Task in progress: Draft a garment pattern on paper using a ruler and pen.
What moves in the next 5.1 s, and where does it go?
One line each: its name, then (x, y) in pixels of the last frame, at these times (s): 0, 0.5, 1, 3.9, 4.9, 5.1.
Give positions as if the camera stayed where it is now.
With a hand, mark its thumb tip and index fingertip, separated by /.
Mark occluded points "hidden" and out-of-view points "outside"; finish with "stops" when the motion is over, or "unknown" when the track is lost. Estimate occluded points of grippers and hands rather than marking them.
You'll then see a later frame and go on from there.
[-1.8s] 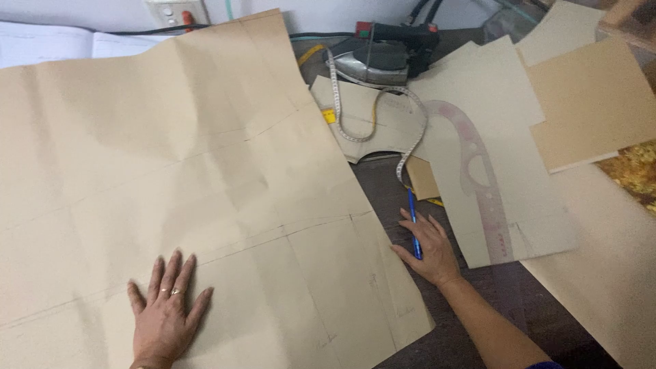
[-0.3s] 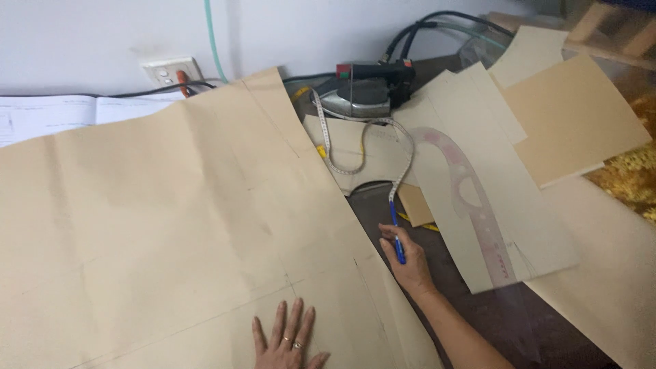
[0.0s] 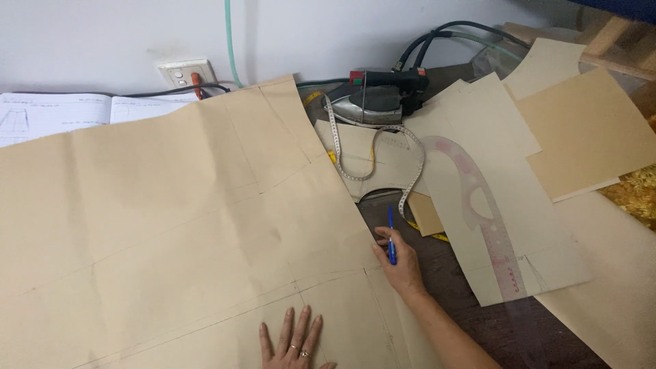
large brown pattern paper sheet: (205, 256) (205, 256) (188, 290) outside (293, 288) (293, 288)
blue ballpoint pen: (392, 237) (393, 245) (395, 253) outside (387, 220) (386, 221)
left hand: (339, 362)/(319, 316) (337, 368)/(317, 320) outside/(324, 330) (308, 347)/(296, 309) (296, 315)/(288, 278) (296, 315)/(288, 277)
right hand: (374, 245)/(376, 231) (379, 254)/(378, 240) (380, 267)/(380, 245) outside (369, 222)/(371, 221) (370, 221)/(369, 221)

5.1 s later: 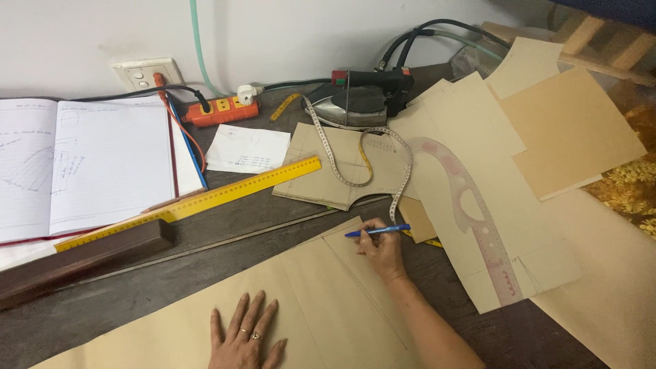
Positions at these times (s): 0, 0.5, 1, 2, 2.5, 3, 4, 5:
blue ballpoint pen: (378, 231) (377, 231) (378, 231) (382, 231) (383, 230) (389, 227) (326, 248) (328, 248)
right hand: (361, 231)/(360, 231) (360, 233)/(359, 234) (363, 232)/(361, 232) (365, 234)/(363, 233) (367, 234)/(365, 234) (370, 226)/(369, 225) (310, 254)/(306, 254) (310, 252)/(309, 252)

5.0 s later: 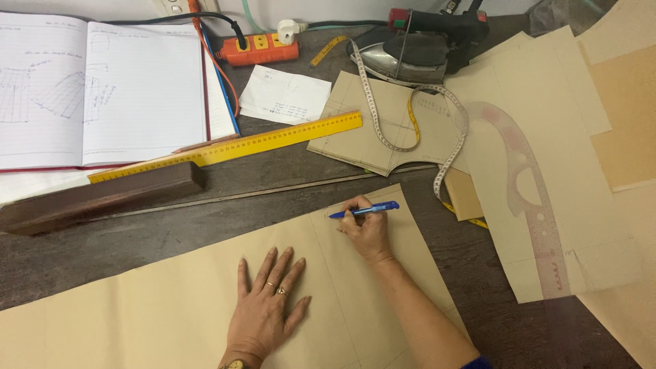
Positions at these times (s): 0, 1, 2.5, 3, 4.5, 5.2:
blue ballpoint pen: (365, 210) (368, 209) (355, 120) (362, 264) (433, 201) (435, 200)
yellow straight ruler: (228, 151) (228, 151) (275, 136) (249, 161) (239, 219) (243, 219)
left hand: (308, 300)/(303, 260) (309, 300)/(303, 260) (312, 294)/(304, 254) (281, 273)/(285, 247) (261, 211)/(242, 222) (267, 209)/(245, 215)
right hand: (345, 212)/(343, 212) (351, 211)/(348, 211) (347, 126)/(344, 120) (347, 256)/(349, 248) (428, 184)/(422, 176) (429, 182)/(421, 176)

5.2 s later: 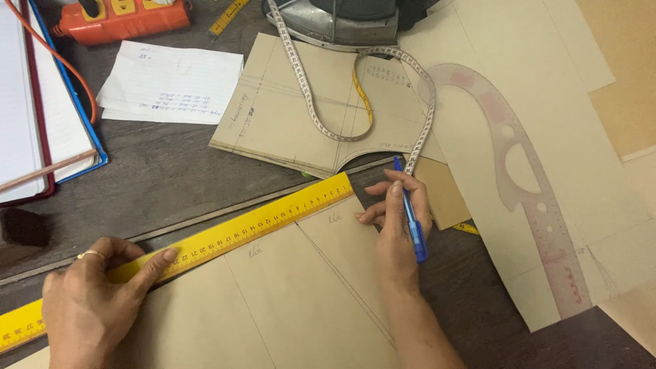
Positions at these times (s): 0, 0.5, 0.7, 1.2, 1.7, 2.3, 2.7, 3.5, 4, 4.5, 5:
blue ballpoint pen: (410, 210) (371, 234) (324, 250) (309, 259) (423, 211) (425, 207) (392, 214) (335, 243) stops
yellow straight ruler: (149, 266) (149, 269) (145, 271) (135, 275) (150, 269) (158, 267) (155, 269) (147, 273) stops
right hand: (398, 186)/(386, 175) (335, 220)/(318, 209) (288, 243)/(286, 239) (278, 256)/(275, 250) (401, 196)/(394, 190) (405, 192)/(396, 186) (367, 202)/(360, 198) (304, 239)/(300, 237) stops

